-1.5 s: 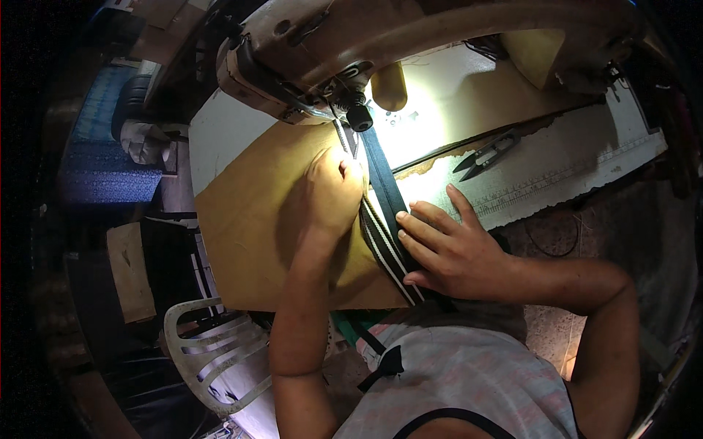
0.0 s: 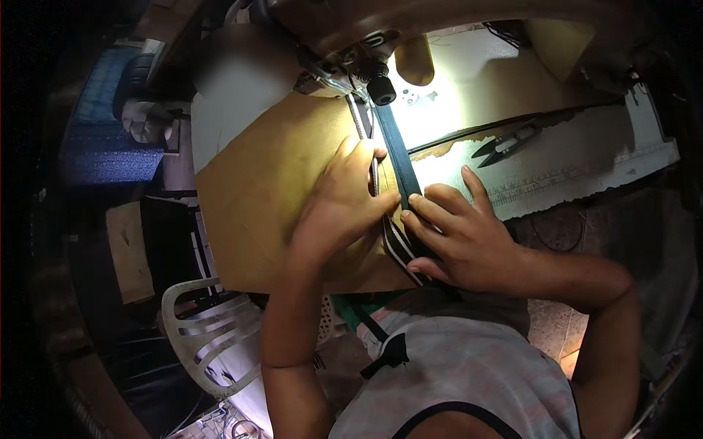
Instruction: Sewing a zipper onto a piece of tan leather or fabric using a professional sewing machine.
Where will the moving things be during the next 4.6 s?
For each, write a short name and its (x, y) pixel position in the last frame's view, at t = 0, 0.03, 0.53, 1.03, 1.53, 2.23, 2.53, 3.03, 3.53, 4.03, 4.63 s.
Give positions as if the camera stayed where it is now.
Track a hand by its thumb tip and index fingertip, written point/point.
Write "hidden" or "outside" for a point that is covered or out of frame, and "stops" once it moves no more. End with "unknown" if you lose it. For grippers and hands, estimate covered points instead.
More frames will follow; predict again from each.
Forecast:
black and white striped tape: (387, 225) (386, 224) (377, 217) (380, 200) (381, 197) (376, 194) (376, 192) (385, 196) (388, 198) (396, 203) (408, 227)
left hand: (384, 189)/(377, 159) (382, 189)/(377, 157) (385, 187)/(380, 151) (375, 150)/(364, 130) (354, 123)/(359, 119) (364, 132)/(362, 121) (368, 137)/(363, 121) (379, 142)/(373, 126) (373, 138)/(372, 132) (382, 149)/(380, 148) (391, 164)/(380, 143)

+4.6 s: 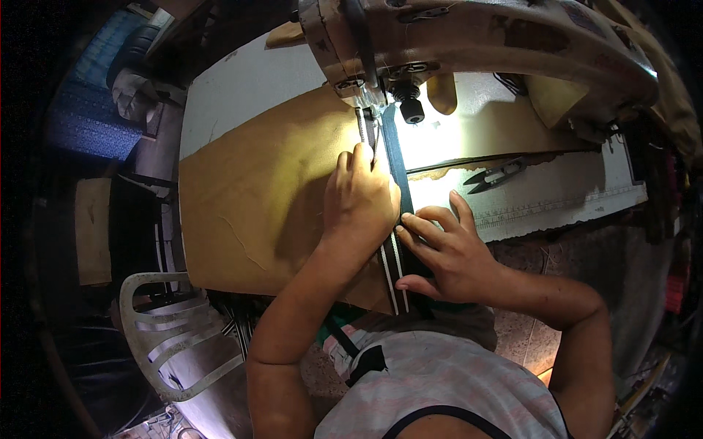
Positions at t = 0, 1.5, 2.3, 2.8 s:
black and white striped tape: (389, 244) (391, 240) (398, 212) (419, 186)
dark blue zipper: (401, 187) (399, 184) (396, 172) (427, 179)
left hand: (385, 182)/(378, 160) (388, 193)/(378, 160) (385, 219)/(377, 185) (269, 327)/(266, 329)
right hand: (399, 287)/(403, 232) (406, 280)/(399, 223) (411, 267)/(405, 205) (453, 219)/(454, 171)

